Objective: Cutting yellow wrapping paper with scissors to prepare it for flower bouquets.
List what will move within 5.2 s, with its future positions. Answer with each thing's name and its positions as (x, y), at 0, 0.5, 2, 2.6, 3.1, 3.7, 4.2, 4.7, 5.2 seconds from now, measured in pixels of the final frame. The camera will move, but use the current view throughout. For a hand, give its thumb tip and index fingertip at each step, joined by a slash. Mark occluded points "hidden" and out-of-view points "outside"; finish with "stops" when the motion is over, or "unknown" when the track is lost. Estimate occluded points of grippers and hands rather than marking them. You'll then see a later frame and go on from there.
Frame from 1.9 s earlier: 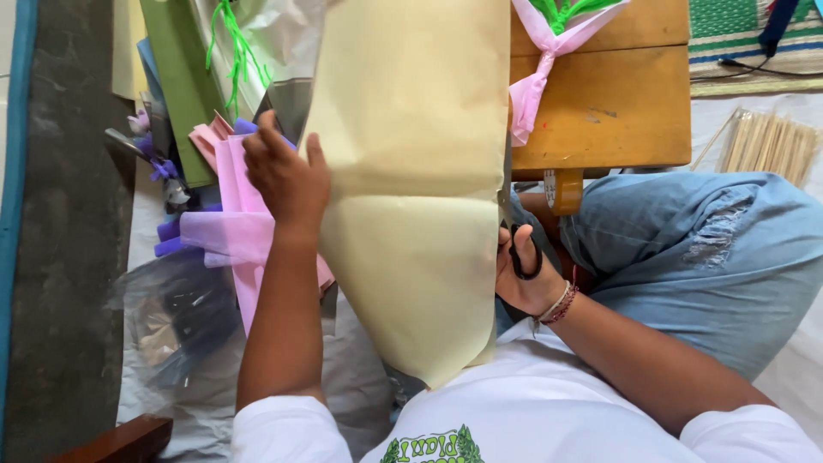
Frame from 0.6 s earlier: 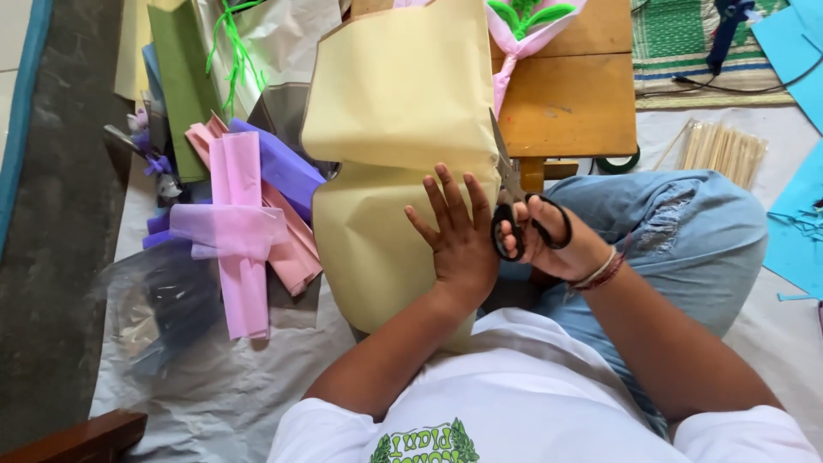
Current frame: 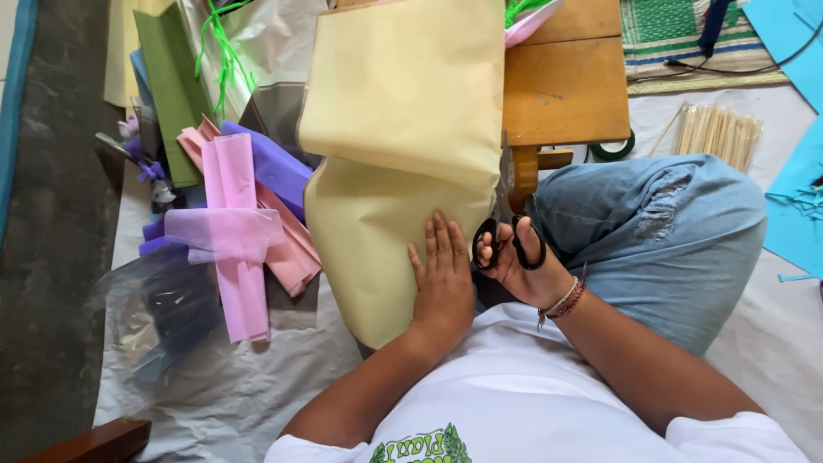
black-handled scissors: (507, 216) (502, 220) (512, 206) (520, 195) (521, 187) (521, 195) (528, 194) (532, 188) (533, 189)
yellow wrapping paper sheet: (403, 170) (410, 168) (413, 169) (421, 170) (419, 172) (421, 178) (428, 180) (424, 189) (420, 200)
left hand: (459, 268)/(456, 222) (459, 292)/(464, 248) (462, 296)/(473, 257) (464, 301)/(475, 260) (464, 306)/(476, 265) (454, 327)/(461, 283) (455, 331)/(464, 287) (457, 335)/(466, 292) (457, 342)/(472, 301)
right hand: (530, 215)/(488, 235) (525, 219)/(481, 231) (545, 214)/(491, 226) (552, 207)/(495, 218) (555, 196)/(497, 210) (554, 203)/(502, 224) (559, 209)/(515, 225) (570, 204)/(506, 216) (572, 201)/(511, 214)

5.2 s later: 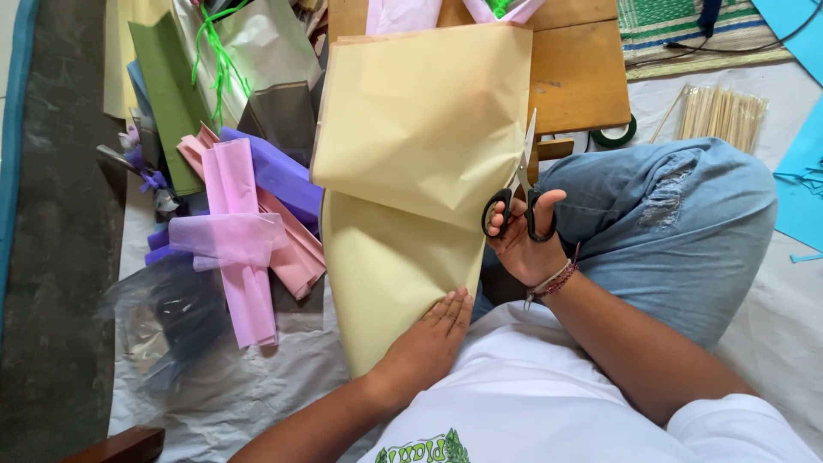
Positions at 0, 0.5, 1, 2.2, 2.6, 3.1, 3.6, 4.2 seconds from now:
black-handled scissors: (522, 183) (520, 183) (518, 181) (530, 173) (533, 162) (548, 141) (641, 84) (695, 107)
yellow wrapping paper sheet: (411, 201) (410, 211) (412, 219) (415, 220) (416, 221) (421, 223) (426, 226) (414, 242)
left hand: (457, 341)/(469, 299) (435, 357)/(462, 313) (425, 363)/(456, 319) (416, 377)/(438, 334) (415, 382)/(436, 338) (403, 389)/(434, 344) (410, 388)/(431, 347) (346, 232)/(334, 200)
right hand: (561, 192)/(502, 209) (561, 197)/(500, 215) (558, 201)/(509, 216) (579, 195)/(524, 206) (591, 186)/(531, 196) (620, 177)/(548, 182) (674, 111)/(643, 116) (705, 127)/(736, 131)

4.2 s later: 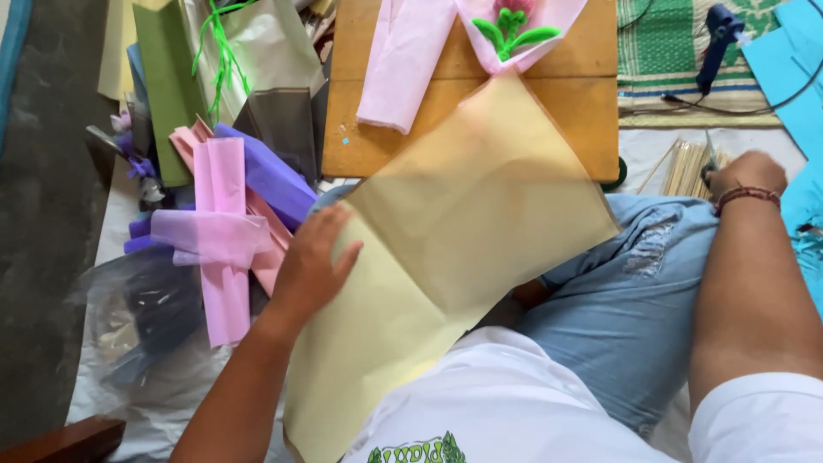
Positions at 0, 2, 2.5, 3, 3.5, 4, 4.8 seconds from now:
black-handled scissors: (714, 165) (794, 145) (794, 145) (794, 145) (794, 145) (794, 145) hidden
yellow wrapping paper sheet: (424, 264) (445, 226) (498, 297) (435, 239) (416, 304) (443, 220) (470, 213)
left hand: (357, 246)/(349, 212) (358, 219)/(365, 202) (461, 317)/(481, 298) (329, 181)/(328, 155) (327, 320)/(358, 291) (326, 190)/(319, 159) (316, 201)/(317, 180)
right hand: (709, 179)/(738, 187) (767, 232)/(797, 210) (558, 307)/(544, 265) (535, 380)/(507, 318) (521, 196)/(495, 150) (558, 156)/(570, 123) (634, 159)/(650, 141)

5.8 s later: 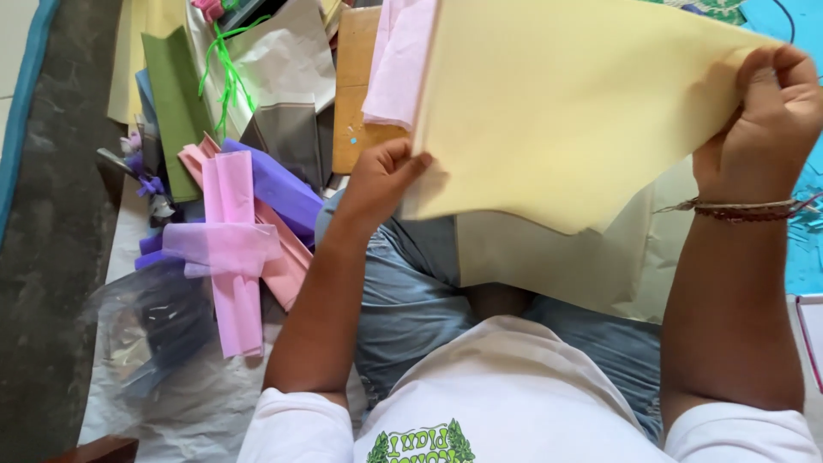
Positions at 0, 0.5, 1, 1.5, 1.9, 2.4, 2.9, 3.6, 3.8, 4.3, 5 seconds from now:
yellow wrapping paper sheet: (566, 109) (539, 143) (513, 152) (491, 173) (521, 226) (530, 261) (520, 248) (533, 209) (536, 209) (537, 210) (543, 210)
left hand: (426, 158)/(424, 163) (422, 177)/(418, 167) (388, 192)/(384, 185) (366, 208)/(358, 198) (420, 236)/(425, 227) (442, 242)/(450, 241) (426, 235)/(428, 223) (378, 229)/(372, 222) stops
right hand: (769, 51)/(760, 50) (705, 103)/(721, 89) (664, 142)/(670, 124) (658, 173)/(666, 163) (627, 208)/(642, 172) (601, 220)/(606, 194) (606, 166)/(617, 165) (651, 113)/(663, 119) (660, 112)/(668, 117) (650, 141)/(667, 125) (690, 149)/(714, 126)

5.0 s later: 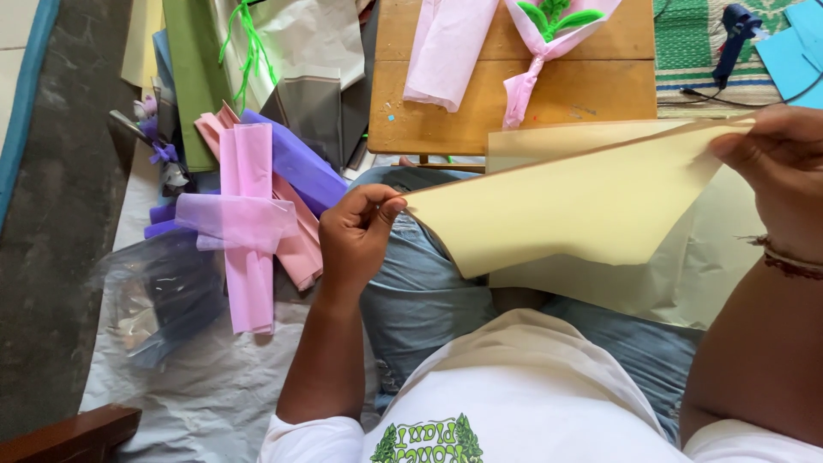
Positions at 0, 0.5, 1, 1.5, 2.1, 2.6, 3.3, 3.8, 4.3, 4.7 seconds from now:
yellow wrapping paper sheet: (572, 199) (583, 204) (511, 224) (503, 234) (483, 229) (465, 233) (482, 242) (452, 251) (362, 256) (342, 243)
pink tulip bouquet in pink wrap: (549, 26) (549, 26) (549, 26) (549, 26) (549, 26) (549, 26) (549, 26) (541, 55) (415, 50) (391, 53)
left hand: (403, 202)/(399, 201) (401, 193)/(379, 172) (533, 255)/(526, 220) (522, 254)/(527, 243) (442, 240)/(441, 245) (344, 235)/(338, 243) (347, 175)/(344, 182) (360, 130)/(366, 150) (235, 197)/(234, 201) (228, 198)/(225, 201)
right hand: (730, 146)/(760, 123) (726, 149)/(764, 141) (558, 225)/(556, 222) (532, 253)/(534, 255) (558, 270)/(554, 258) (626, 264)/(626, 259) (632, 278)/(645, 273) (489, 130)/(504, 113) (480, 94)/(466, 76) (434, 83)/(427, 59)

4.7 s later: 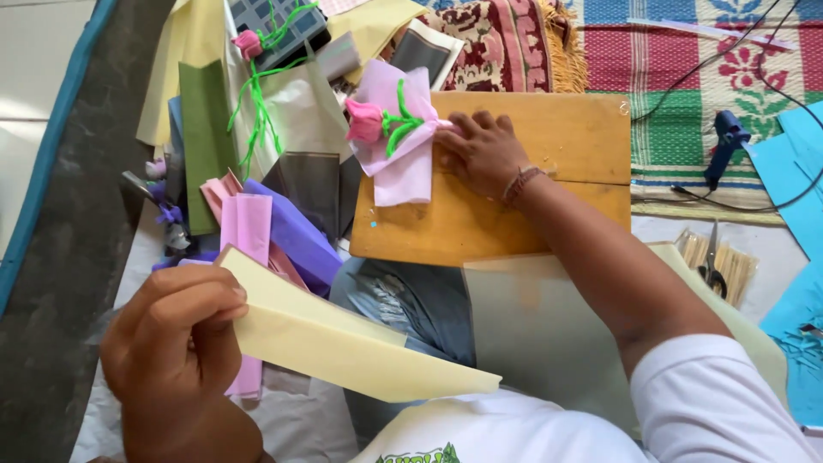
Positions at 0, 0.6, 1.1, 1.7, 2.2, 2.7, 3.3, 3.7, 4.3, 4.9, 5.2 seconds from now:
yellow wrapping paper sheet: (341, 337) (443, 263) (488, 205) (477, 204) (483, 200) (497, 210) (498, 213) (495, 212) (489, 202) (484, 204) (479, 202)
left hand: (236, 290)/(233, 299) (444, 103)/(435, 99) (583, 192)/(600, 161) (575, 194)/(581, 156) (576, 208)/(584, 153) (436, 211)/(427, 235) (413, 274)/(412, 281) (410, 271)/(407, 278) (430, 254)/(405, 267) (560, 209)/(580, 197) (560, 205)/(576, 189)
right hand: (440, 154)/(435, 130) (500, 276)/(494, 255) (578, 225)/(603, 193) (584, 226)/(586, 185) (579, 224)/(582, 178) (600, 244)/(589, 198) (601, 236)/(591, 201) (597, 238)/(594, 203) (585, 236)/(589, 204) stops

